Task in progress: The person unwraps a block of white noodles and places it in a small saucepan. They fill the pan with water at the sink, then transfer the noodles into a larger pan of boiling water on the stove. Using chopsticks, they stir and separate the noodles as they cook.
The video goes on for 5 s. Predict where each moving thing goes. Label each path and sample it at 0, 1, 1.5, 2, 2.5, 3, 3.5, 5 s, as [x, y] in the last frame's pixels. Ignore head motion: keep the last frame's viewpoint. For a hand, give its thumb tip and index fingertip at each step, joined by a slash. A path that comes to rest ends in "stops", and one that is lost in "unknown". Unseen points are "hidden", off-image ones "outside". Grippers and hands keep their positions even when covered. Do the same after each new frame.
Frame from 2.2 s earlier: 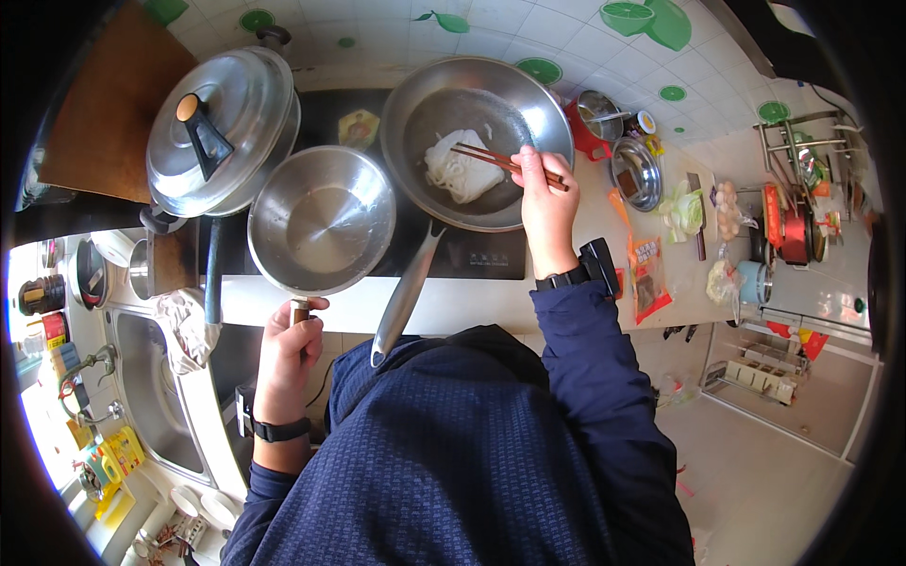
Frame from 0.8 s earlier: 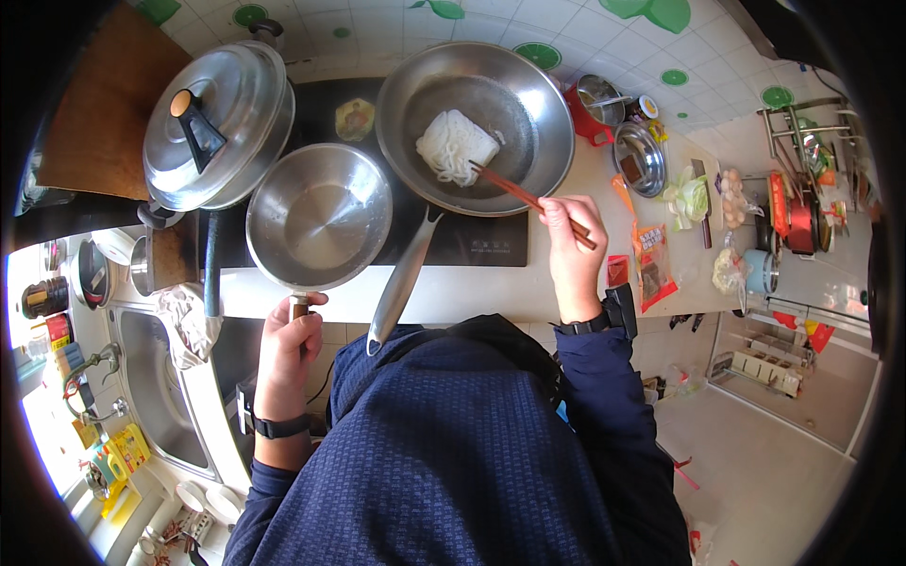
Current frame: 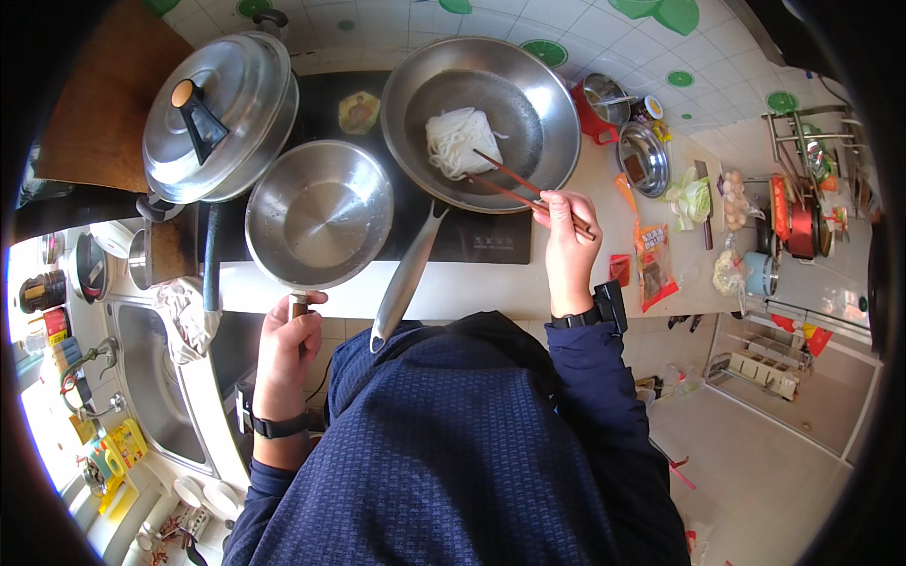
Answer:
pair of brown wooden chopsticks: [531, 195] [557, 170] [564, 170] [561, 177] [570, 178] [579, 174] [580, 175] [519, 151]
white noodles: [462, 143] [472, 131] [474, 131] [479, 142] [483, 153] [495, 154] [487, 153] [480, 133]
right hand: [556, 195]/[546, 195] [583, 165]/[580, 170] [595, 165]/[588, 167] [588, 167]/[580, 167] [601, 171]/[593, 168] [607, 165]/[601, 163] [617, 171]/[607, 171] [530, 145]/[531, 147]

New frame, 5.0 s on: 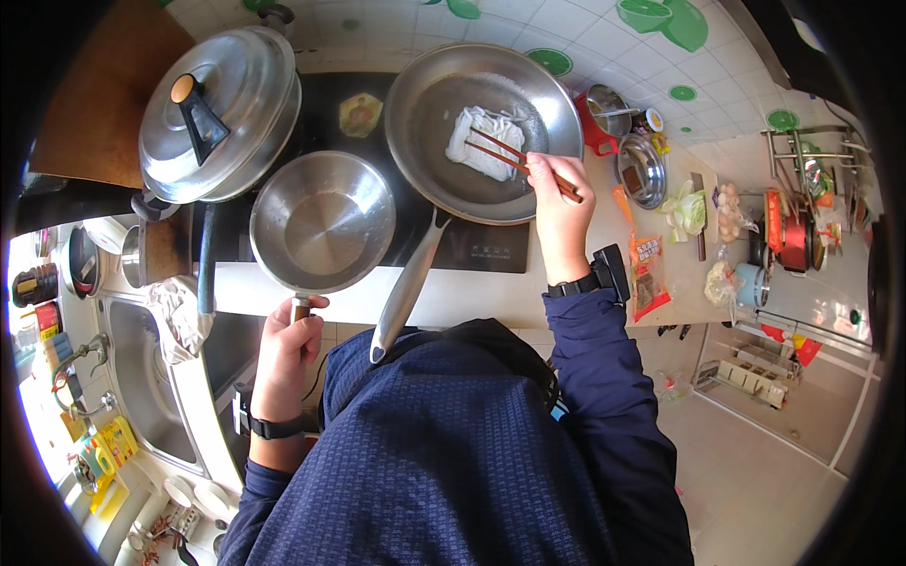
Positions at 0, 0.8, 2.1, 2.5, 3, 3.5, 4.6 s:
pair of brown wooden chopsticks: [522, 163] [516, 193] [568, 215] [576, 188] [568, 198] [576, 190] [574, 186]
right hand: [534, 158]/[534, 159] [520, 192]/[521, 187] [583, 212]/[577, 210] [599, 185]/[592, 185] [589, 192]/[584, 195] [598, 184]/[591, 185] [586, 187]/[584, 188]

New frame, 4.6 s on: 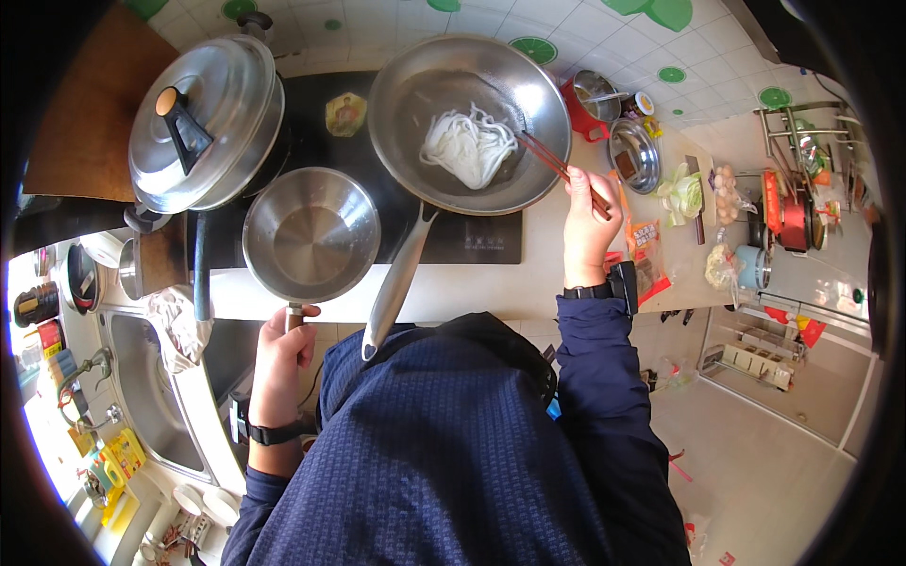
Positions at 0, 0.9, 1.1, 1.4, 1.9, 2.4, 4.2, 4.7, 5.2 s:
pair of brown wooden chopsticks: [563, 173] [534, 190] [530, 196] [519, 175] [513, 179] [514, 184] [569, 198] [537, 192] [554, 194]
white noodles: [469, 147] [467, 143] [464, 140] [442, 129] [455, 133] [443, 125] [462, 138] stops
right hand: [575, 173]/[573, 174] [563, 179]/[552, 181] [549, 190]/[544, 192] [542, 171]/[535, 171] [527, 163]/[517, 165] [541, 173]/[530, 174] [571, 199]/[570, 196] [550, 191]/[549, 189] [568, 191]/[569, 194]

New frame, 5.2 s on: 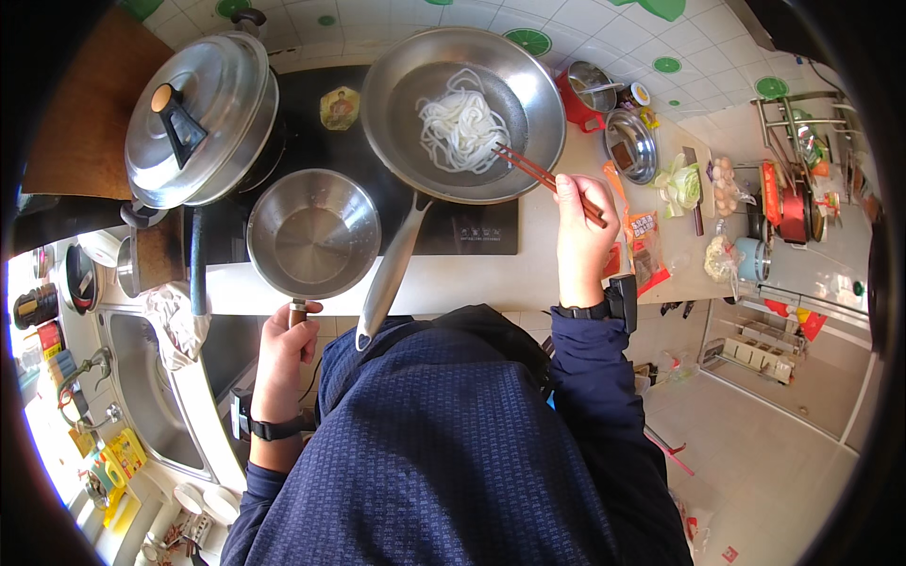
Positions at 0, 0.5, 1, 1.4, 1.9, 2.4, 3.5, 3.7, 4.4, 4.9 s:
pair of brown wooden chopsticks: [549, 183] [540, 173] [549, 177] [542, 147] [536, 150] [546, 158] [496, 139] [503, 144] [541, 142] [553, 120]
right hand: [563, 178]/[564, 182] [546, 164]/[553, 174] [552, 167]/[556, 178] [559, 136]/[555, 144] [553, 133]/[546, 136] [562, 141]/[556, 146] [513, 122]/[504, 129] [516, 119]/[512, 132] [547, 119]/[540, 132] [576, 89]/[564, 106]

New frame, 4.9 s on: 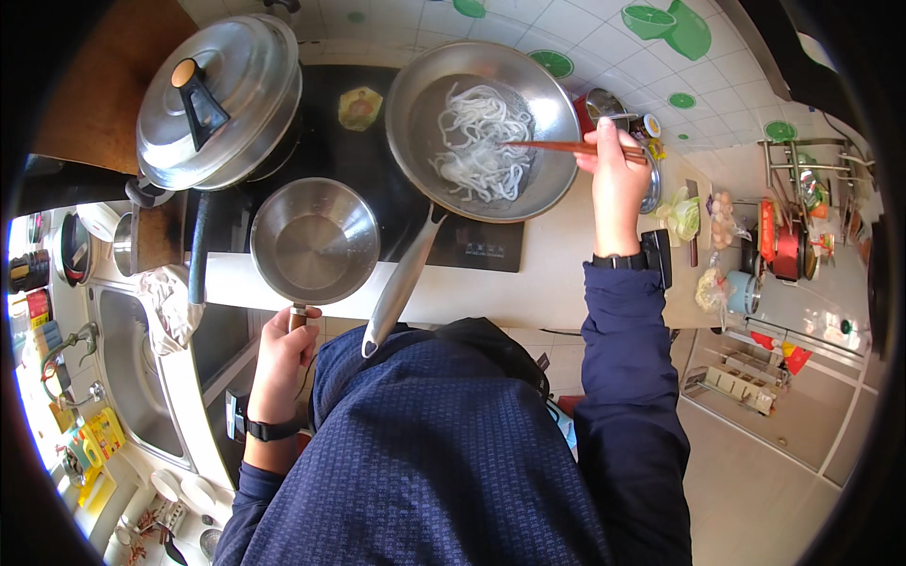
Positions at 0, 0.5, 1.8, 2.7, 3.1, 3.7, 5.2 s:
pair of brown wooden chopsticks: [572, 147] [539, 131] [561, 189] [574, 168] [549, 165] [549, 170] [533, 146]
right hand: [598, 121]/[584, 134] [542, 117]/[539, 124] [575, 172]/[574, 178] [596, 153]/[590, 159] [562, 149]/[561, 156] [559, 153]/[559, 162] [525, 139]/[532, 143]

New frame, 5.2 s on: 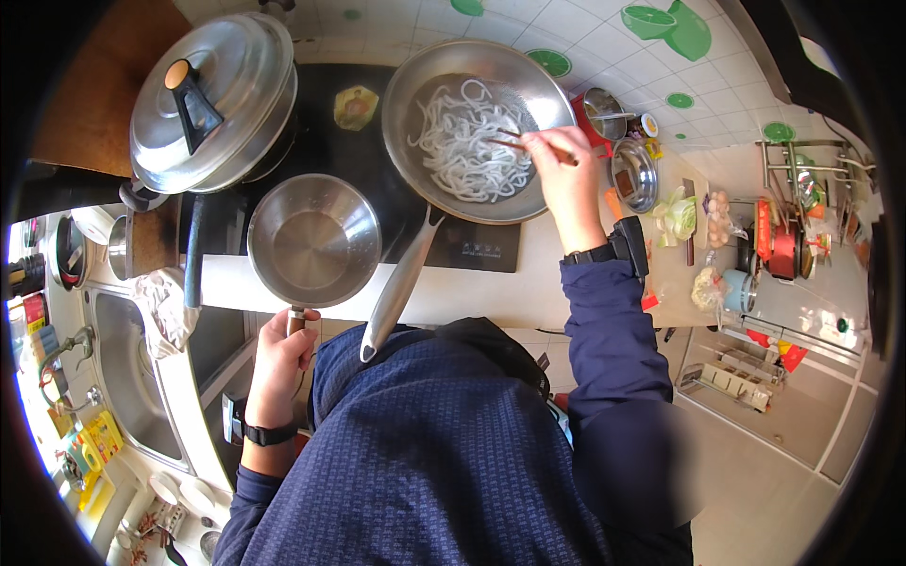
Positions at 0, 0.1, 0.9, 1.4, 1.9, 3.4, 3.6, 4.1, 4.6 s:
small steel saucepan: [314, 241] [313, 242] [315, 243] [314, 248] [293, 270] [557, 239] [544, 225] [530, 216] [518, 211]
pair of brown wooden chopsticks: [531, 147] [518, 163] [556, 163] [567, 184] [571, 343] [585, 269] [567, 250] stops
left hand: [310, 331]/[316, 319] [309, 332]/[314, 320] [310, 331]/[316, 320] [308, 337]/[313, 325] [296, 353]/[301, 344] [548, 300]/[549, 296] [538, 288]/[541, 283] [530, 275]/[528, 266] [484, 289]/[473, 281]
right hand: [524, 140]/[530, 144] [533, 142]/[533, 146] [557, 152]/[553, 154] [589, 169]/[573, 172] [594, 404]/[619, 405] [591, 316]/[594, 315] [576, 293]/[577, 289] [624, 272]/[632, 261] [667, 284]/[665, 283]

